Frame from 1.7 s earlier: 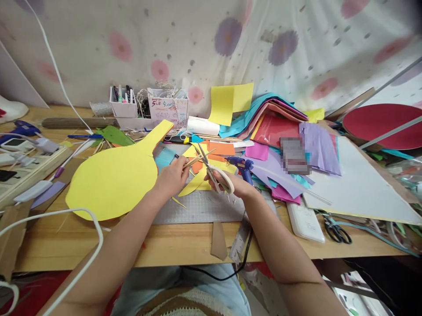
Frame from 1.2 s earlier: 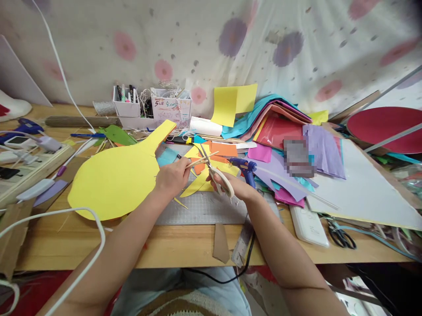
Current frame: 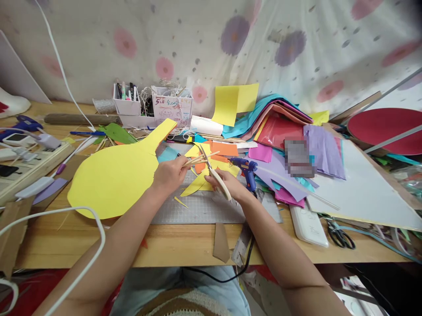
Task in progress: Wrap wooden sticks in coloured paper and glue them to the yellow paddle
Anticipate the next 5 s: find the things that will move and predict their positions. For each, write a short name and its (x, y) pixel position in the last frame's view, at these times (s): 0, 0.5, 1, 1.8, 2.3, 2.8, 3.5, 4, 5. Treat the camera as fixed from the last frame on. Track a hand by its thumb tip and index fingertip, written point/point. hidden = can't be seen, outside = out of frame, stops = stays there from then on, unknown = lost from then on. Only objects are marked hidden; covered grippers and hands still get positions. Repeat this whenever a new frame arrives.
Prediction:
bunch of wooden sticks: (198, 159) (200, 161) (198, 158) (199, 164) (194, 160) (192, 164) (198, 165) stops
left hand: (188, 164)/(187, 166) (192, 166)/(191, 170) (191, 165)/(187, 166) (195, 169)/(192, 174) (190, 164)/(190, 166) (186, 171)/(184, 168) (196, 167)/(198, 169) (197, 170)/(201, 173) (198, 170)/(202, 170)
right hand: (206, 179)/(213, 184) (210, 176)/(214, 179) (210, 177)/(216, 182) (213, 174)/(217, 176) (210, 173)/(215, 176) (214, 179)/(219, 181) (205, 177)/(209, 175) (204, 179)/(209, 179) (206, 177)/(209, 174)

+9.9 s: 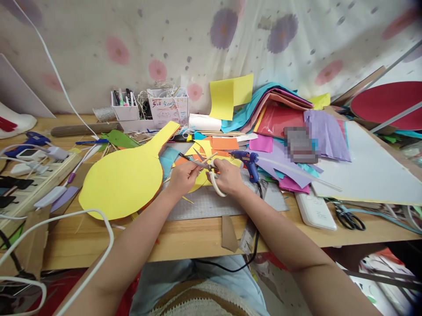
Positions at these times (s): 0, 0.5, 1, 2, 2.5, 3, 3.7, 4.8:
bunch of wooden sticks: (202, 163) (200, 164) (200, 164) (195, 167) (199, 160) (180, 173) stops
left hand: (198, 167)/(202, 170) (197, 166)/(198, 174) (199, 167)/(201, 174) (192, 160)/(194, 166) (195, 163)/(198, 163) (206, 174)/(206, 175) (203, 170)/(201, 175) (178, 161)/(180, 164)
right hand: (209, 173)/(213, 171) (208, 173)/(212, 170) (209, 175)/(213, 173) (206, 173)/(211, 170) (215, 172)/(223, 167) (204, 161)/(207, 173) (203, 163)/(206, 167) (208, 161)/(212, 170)

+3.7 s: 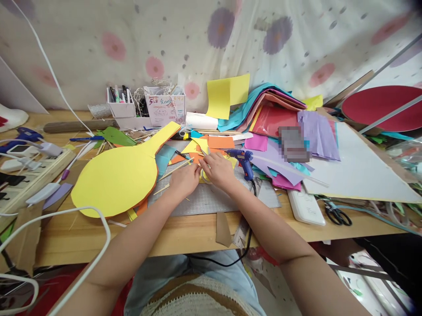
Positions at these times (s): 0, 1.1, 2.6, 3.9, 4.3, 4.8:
single wooden stick: hidden (177, 154) (153, 143) (178, 155) stops
yellow and black utility knife: (181, 136) (181, 136) (179, 137) (194, 160) stops
yellow paper paddle: (118, 177) (118, 177) (90, 174) stops
left hand: (200, 168)/(198, 172) (175, 159)/(177, 162) (151, 152)/(153, 152) (179, 159)/(182, 163) stops
right hand: (200, 161)/(203, 165) (205, 158)/(209, 168) (186, 140)/(187, 137) (198, 170)/(198, 163) (197, 171)/(198, 167) (198, 171)/(198, 167)

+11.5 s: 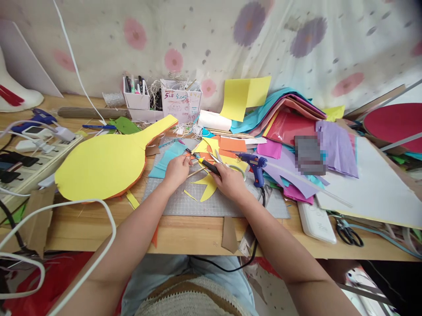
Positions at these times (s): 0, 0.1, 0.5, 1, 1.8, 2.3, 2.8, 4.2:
single wooden stick: (189, 155) (189, 155) (192, 156) (193, 156) (194, 157) (188, 147) (196, 154) (203, 164)
yellow and black utility knife: (206, 163) (206, 163) (206, 163) (206, 163) (206, 163) (212, 155) (204, 135) (202, 142)
left hand: (189, 157)/(192, 166) (189, 158)/(192, 166) (192, 161)/(193, 163) (191, 160)/(193, 166) (190, 160)/(191, 166) (183, 156)/(185, 161) (191, 160)/(190, 162) (210, 171)/(202, 171)
right hand: (211, 172)/(213, 169) (211, 172)/(213, 170) (210, 172)/(212, 169) (211, 172)/(212, 168) (211, 173)/(213, 170) (215, 165)/(216, 167) (207, 143)/(207, 140) (205, 157)/(205, 171)

